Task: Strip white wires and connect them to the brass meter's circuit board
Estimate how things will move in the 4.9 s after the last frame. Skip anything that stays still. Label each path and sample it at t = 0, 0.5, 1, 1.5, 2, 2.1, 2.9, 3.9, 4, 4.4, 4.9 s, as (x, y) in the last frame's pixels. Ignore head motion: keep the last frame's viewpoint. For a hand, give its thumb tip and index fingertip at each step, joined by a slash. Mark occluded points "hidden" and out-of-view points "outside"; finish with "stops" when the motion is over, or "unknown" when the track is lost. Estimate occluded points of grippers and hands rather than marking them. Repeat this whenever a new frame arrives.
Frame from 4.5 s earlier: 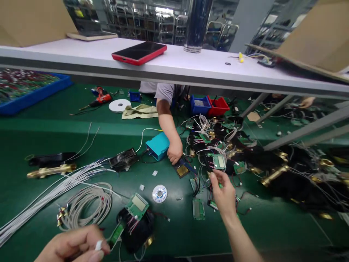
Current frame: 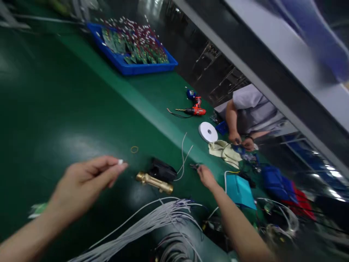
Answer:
green battery with red-black lead and white plug: (161, 155) outside outside hidden hidden hidden hidden hidden hidden hidden hidden
green-handled wire cutters: (196, 167) outside outside outside outside outside outside outside outside outside outside
right hand: (195, 167)/(197, 168) outside outside outside outside outside outside outside outside outside outside

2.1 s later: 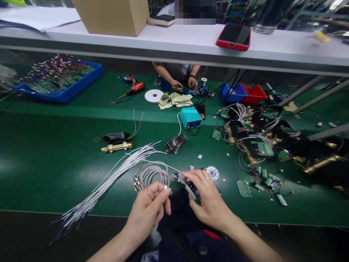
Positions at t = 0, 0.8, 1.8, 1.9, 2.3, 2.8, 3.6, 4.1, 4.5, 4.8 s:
green-handled wire cutters: (187, 184) (189, 196) (189, 198) (189, 200) (190, 196) (187, 198) (188, 188) (184, 191) (182, 177) (174, 181)
left hand: (174, 186)/(168, 199) (178, 193)/(172, 205) (177, 194)/(172, 207) (177, 193)/(172, 205) (175, 192)/(170, 204) (174, 193)/(174, 205) (169, 185)/(168, 196) (169, 181)/(166, 192) (152, 174)/(154, 168) (149, 178)/(160, 170)
right hand: (192, 196)/(180, 174) (197, 196)/(181, 186) (193, 204)/(179, 193) (190, 206)/(177, 196) (192, 201)/(180, 187) (191, 201)/(179, 189) (191, 191)/(183, 178) (196, 192)/(179, 179) (187, 179)/(176, 167) (177, 183)/(166, 170)

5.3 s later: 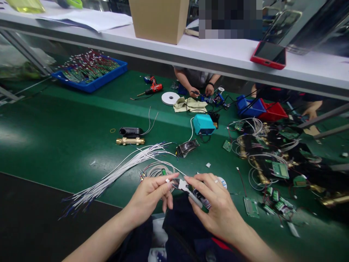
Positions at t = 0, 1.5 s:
right hand: (195, 193)/(185, 178) (195, 197)/(181, 184)

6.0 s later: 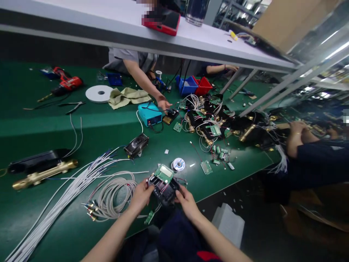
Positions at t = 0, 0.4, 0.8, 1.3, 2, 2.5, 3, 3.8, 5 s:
green battery with red-black lead and white plug: (149, 217) hidden hidden hidden hidden hidden hidden (136, 192) (177, 195)
left hand: (155, 181)/(154, 182) (149, 174)/(148, 173) (133, 198)/(131, 195) (153, 194)/(154, 202) (180, 193)/(181, 200) (172, 190)/(177, 198) (169, 193)/(173, 205) (141, 200)/(139, 197) (167, 189)/(165, 191)
right hand: (174, 189)/(172, 183) (181, 145)/(180, 148) (173, 174)/(173, 173) (177, 195)/(176, 194) (191, 184)/(184, 181) (180, 182)/(176, 186) (174, 188)/(177, 195) (170, 181)/(175, 185) (176, 196)/(171, 188)

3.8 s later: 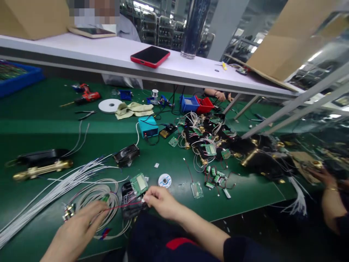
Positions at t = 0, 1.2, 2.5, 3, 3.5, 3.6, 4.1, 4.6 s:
green battery with red-black lead and white plug: (105, 199) (141, 211) (159, 202) (169, 208) (138, 183) (135, 182) (134, 180) (135, 183)
brass meter with black housing and display board: (134, 195) (134, 195) (134, 195) (134, 200) (125, 201) (123, 201) (120, 201) (124, 200)
left hand: (108, 209)/(109, 206) (130, 201)/(131, 204) (108, 206)/(94, 228) (139, 186)/(134, 165) (103, 183)/(100, 179) (104, 182)/(101, 180) (101, 180)/(104, 180) (103, 177)/(108, 176)
right hand: (143, 194)/(146, 200) (137, 211)/(140, 202) (162, 190)/(164, 197) (168, 197)/(170, 203) (143, 176)/(146, 183) (140, 175)/(142, 180) (141, 173)/(141, 179) (143, 177)/(143, 181)

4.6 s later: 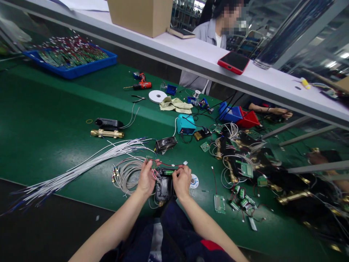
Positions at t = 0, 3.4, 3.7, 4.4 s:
brass meter with black housing and display board: (164, 185) hidden hidden (288, 211)
small green circuit board with red lead: (205, 147) (205, 147) (202, 150) (194, 157)
left hand: (151, 158)/(153, 158) (204, 153)/(204, 151) (211, 154)/(210, 146) (192, 158)/(194, 152)

